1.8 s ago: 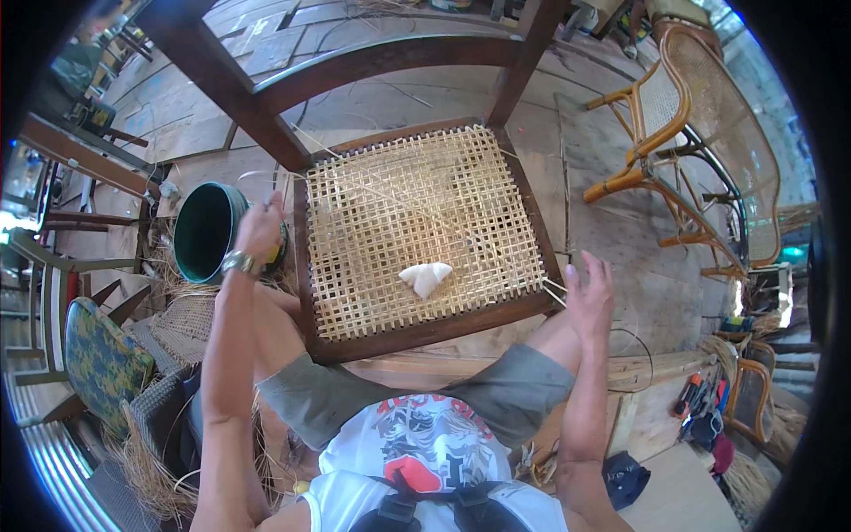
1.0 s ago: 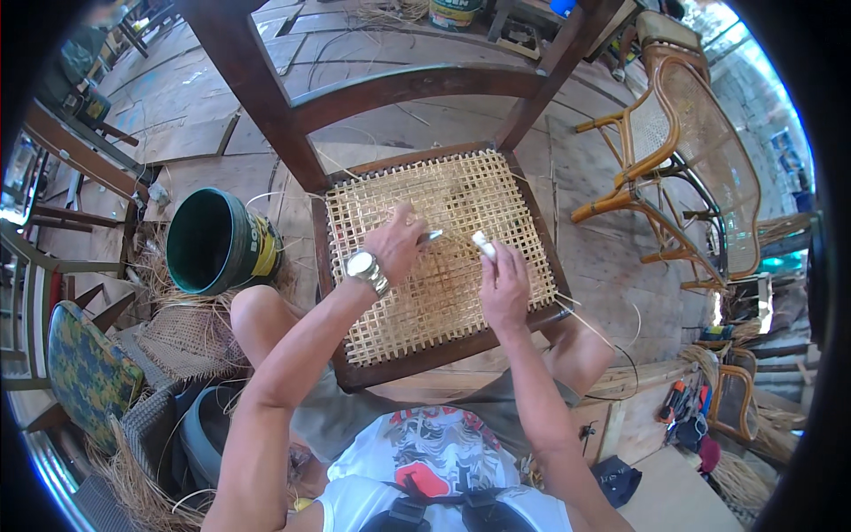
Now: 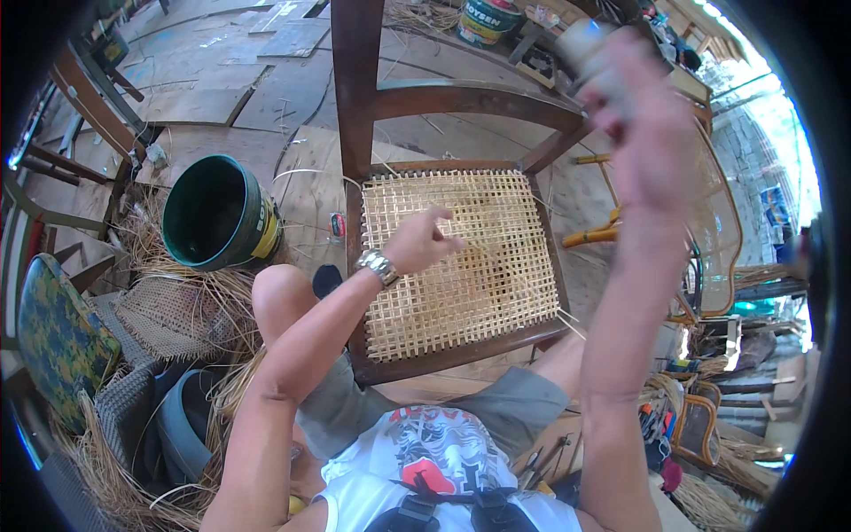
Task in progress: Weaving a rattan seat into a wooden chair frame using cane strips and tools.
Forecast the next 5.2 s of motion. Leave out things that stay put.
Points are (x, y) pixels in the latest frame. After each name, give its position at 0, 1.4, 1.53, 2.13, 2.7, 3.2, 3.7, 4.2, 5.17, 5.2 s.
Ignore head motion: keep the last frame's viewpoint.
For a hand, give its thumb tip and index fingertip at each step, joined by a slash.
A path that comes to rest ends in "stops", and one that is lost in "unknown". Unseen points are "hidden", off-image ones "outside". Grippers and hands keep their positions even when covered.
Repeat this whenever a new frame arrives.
white triangular sponge: (585, 51) (667, 184) (730, 205) (599, 162) (464, 147) (474, 295) stops
small metal blade tool: hidden hidden (430, 167) (437, 158) (403, 238) (436, 207) (452, 236) hidden hidden hidden
long thin cane strip: hidden (533, 214) (514, 211) (429, 157) (451, 207) (456, 181) (484, 240) (494, 250) (483, 246) (484, 246)
left hand: (462, 242)/(448, 223) (406, 197)/(393, 196) (421, 177)/(415, 165) (403, 171)/(398, 168) (422, 246)/(406, 236) (462, 196)/(450, 202) (447, 232)/(435, 234) (451, 233)/(441, 229) (456, 233)/(439, 236) (456, 230)/(437, 235)
right hand: (614, 48)/(593, 50) (662, 179)/(674, 178) (725, 206)/(732, 206) (422, 187)/(417, 172) (463, 155)/(468, 141) (479, 238)/(484, 229) (505, 242)/(501, 241) (508, 243)/(506, 245) (495, 248)/(488, 244) (495, 248)/(489, 244)

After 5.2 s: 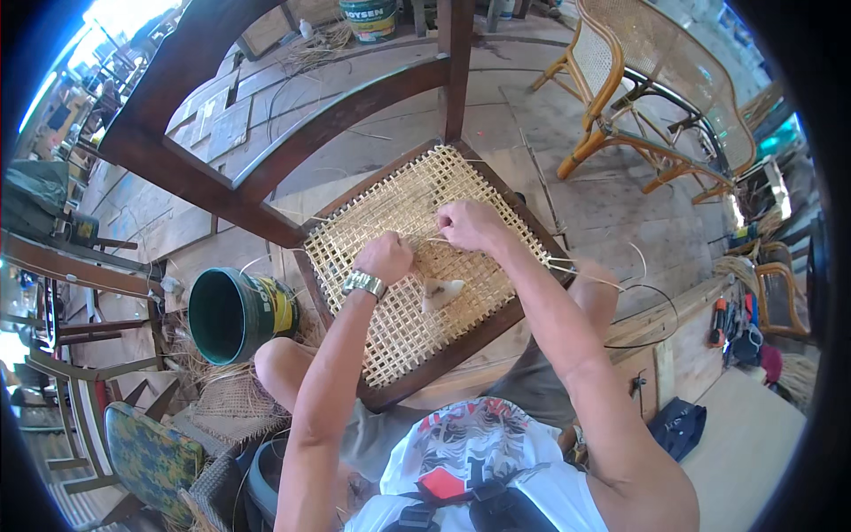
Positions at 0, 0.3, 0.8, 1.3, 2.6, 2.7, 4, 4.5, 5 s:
long thin cane strip: (432, 238) (408, 240) (414, 236) (421, 238) (427, 235) (424, 238) (403, 236) (409, 234) (399, 235)
left hand: (403, 237)/(394, 249) (385, 239)/(372, 249) (390, 244)/(384, 246) (400, 246)/(393, 251) (403, 243)/(399, 243) (403, 247)/(396, 246) (370, 234)/(364, 240) (390, 237)/(381, 242) (362, 237)/(343, 245)
right hand: (451, 231)/(445, 230) (411, 213)/(417, 208) (428, 225)/(435, 226) (429, 229)/(433, 229) (438, 226)/(438, 224) (434, 231)/(435, 228) (411, 227)/(418, 224) (413, 229)/(420, 224) (410, 237)/(409, 234)

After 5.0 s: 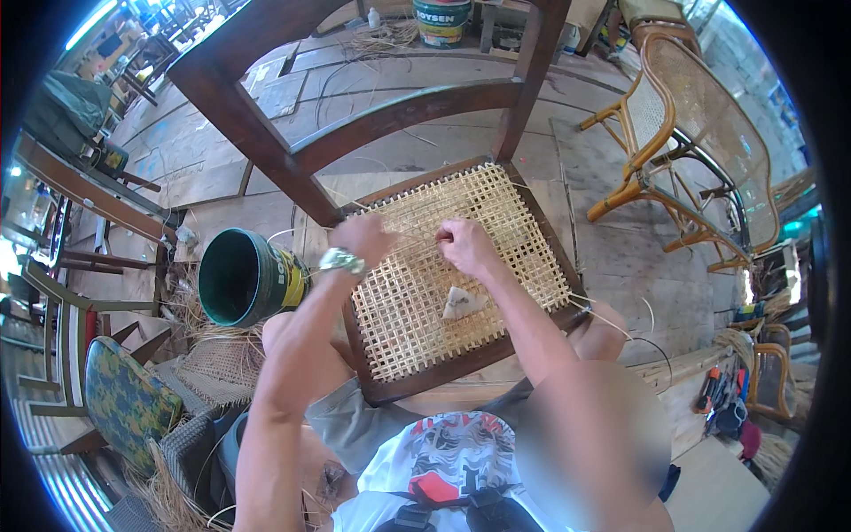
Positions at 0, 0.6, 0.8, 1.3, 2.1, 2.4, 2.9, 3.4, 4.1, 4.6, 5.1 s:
small metal blade tool: hidden (409, 240) (411, 240) (418, 240) (403, 234) (400, 221) (396, 212) (401, 222) (360, 219) (400, 211) (332, 183)
long thin cane strip: (431, 239) (427, 237) (432, 234) (426, 234) (453, 245) (440, 237) (454, 247) (450, 248) (443, 245) (413, 235) (390, 224)
left hand: (395, 233)/(374, 236) (398, 234)/(390, 236) (404, 235)/(398, 234) (420, 229)/(401, 246) (401, 239)/(396, 228) (397, 230)/(388, 224) (394, 226)/(381, 221) (411, 233)/(387, 232) (375, 224)/(355, 234) (385, 217)/(377, 214) (352, 199)/(326, 191)
right hand: (441, 244)/(441, 241) (439, 230)/(446, 231) (444, 228)/(451, 229) (427, 236)/(431, 235) (469, 252)/(471, 264) (454, 243)/(460, 243) (469, 247)/(471, 244) (469, 254)/(487, 257) (468, 255)/(473, 253) (419, 238)/(418, 232) (378, 213)/(379, 211)

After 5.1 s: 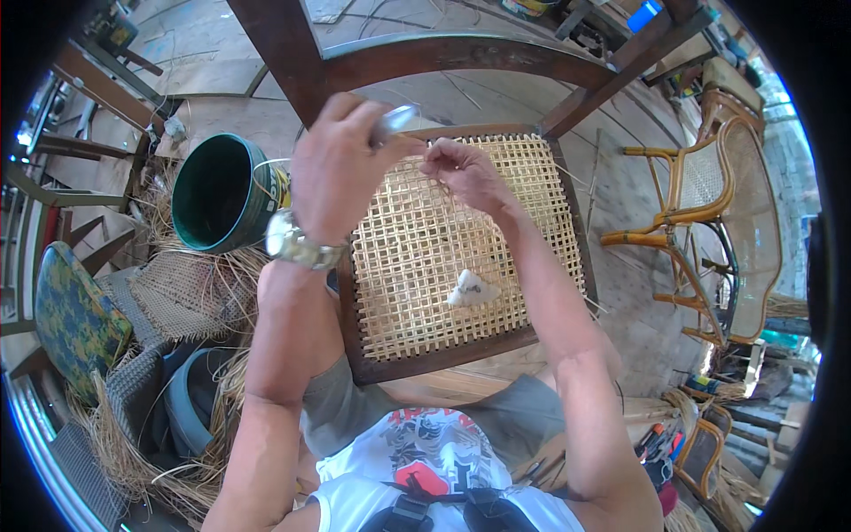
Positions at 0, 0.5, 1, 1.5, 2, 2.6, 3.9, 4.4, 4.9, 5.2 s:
small metal blade tool: (396, 121) (365, 180) (430, 199) (428, 195) hidden hidden (429, 190) (292, 196) (518, 252) (409, 182)
long thin cane strip: (441, 193) (441, 194) (457, 200) (442, 193) (444, 189) (393, 174) (434, 187) (340, 180) (467, 145) (308, 197)
left hand: (416, 151)/(384, 127) (380, 185)/(352, 195) (413, 196)/(404, 198) (418, 200)/(401, 208) (435, 198)/(408, 199) (365, 192)/(351, 202) (434, 179)/(407, 193) (280, 206)/(266, 217) (491, 250)/(503, 232) (390, 190)/(388, 186)
right hand: (423, 170)/(424, 167) (478, 181)/(477, 185) (476, 197)/(478, 197) (444, 192)/(452, 194) (466, 205)/(464, 194) (429, 160)/(425, 159) (446, 191)/(450, 191) (406, 191)/(409, 178) (473, 162)/(470, 161) (447, 177)/(454, 181)

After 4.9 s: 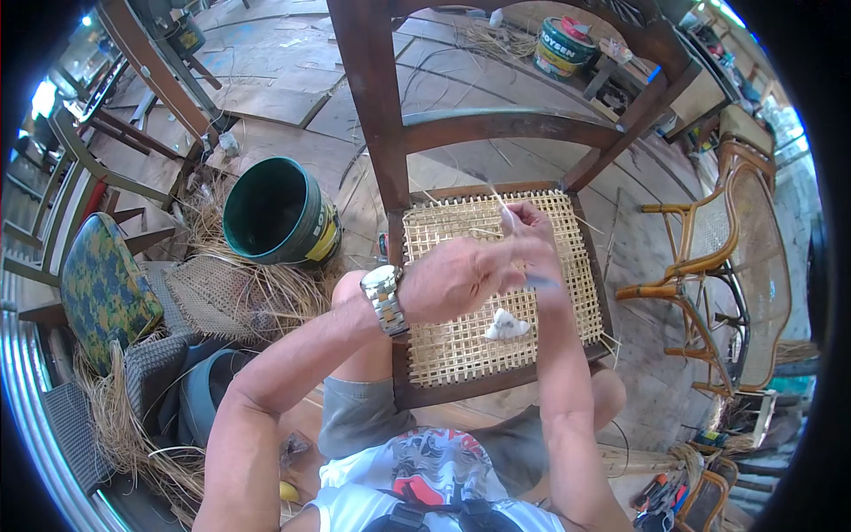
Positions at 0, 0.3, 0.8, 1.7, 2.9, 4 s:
small metal blade tool: (536, 281) (447, 225) hidden hidden hidden (410, 221)
long thin cane strip: (497, 197) (357, 227) (363, 238) (325, 214) (350, 219) (414, 211)
left hand: (514, 277)/(525, 265) (430, 229)/(428, 226) (440, 231)/(431, 228) (354, 229)/(354, 243) (447, 210)/(429, 220) (398, 221)/(386, 222)
right hand: (502, 212)/(500, 211) (479, 224)/(484, 229) (479, 227)/(485, 230) (439, 211)/(442, 211) (457, 213)/(466, 221) (432, 217)/(434, 207)

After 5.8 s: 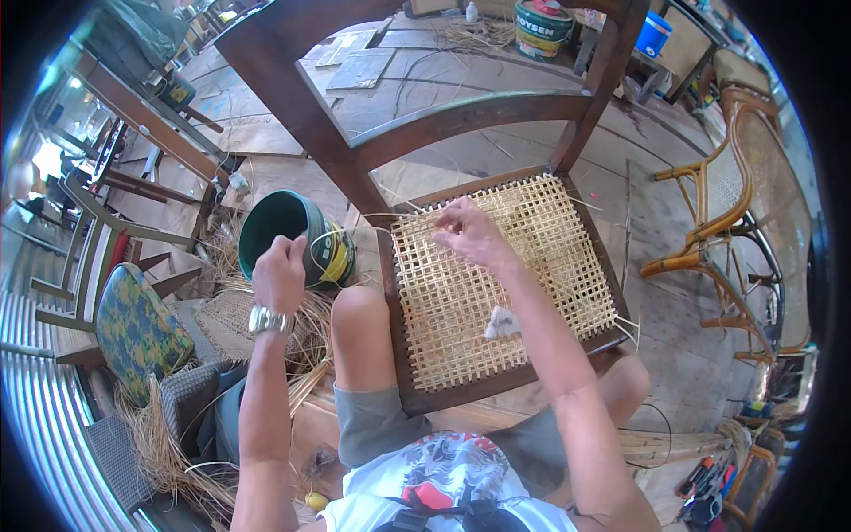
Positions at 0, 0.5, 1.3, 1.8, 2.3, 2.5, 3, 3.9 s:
small metal blade tool: hidden (426, 219) (406, 225) (415, 221) (422, 218) hidden hidden (420, 220)
long thin cane strip: (366, 217) (339, 233) (410, 208) (418, 207) (429, 208) stops
left hand: (313, 242)/(304, 249) (424, 226)/(407, 227) (394, 229)/(388, 233) (406, 223)/(400, 228) (414, 226)/(404, 233) (412, 214)/(410, 218) (405, 216)/(400, 216) (413, 223)/(404, 229)
right hand: (439, 236)/(439, 227) (438, 213)/(434, 196) (423, 194)/(424, 197) (434, 209)/(434, 212) (440, 212)/(443, 215) (433, 209)/(436, 213) (436, 211)/(439, 213) (438, 219)/(441, 219)

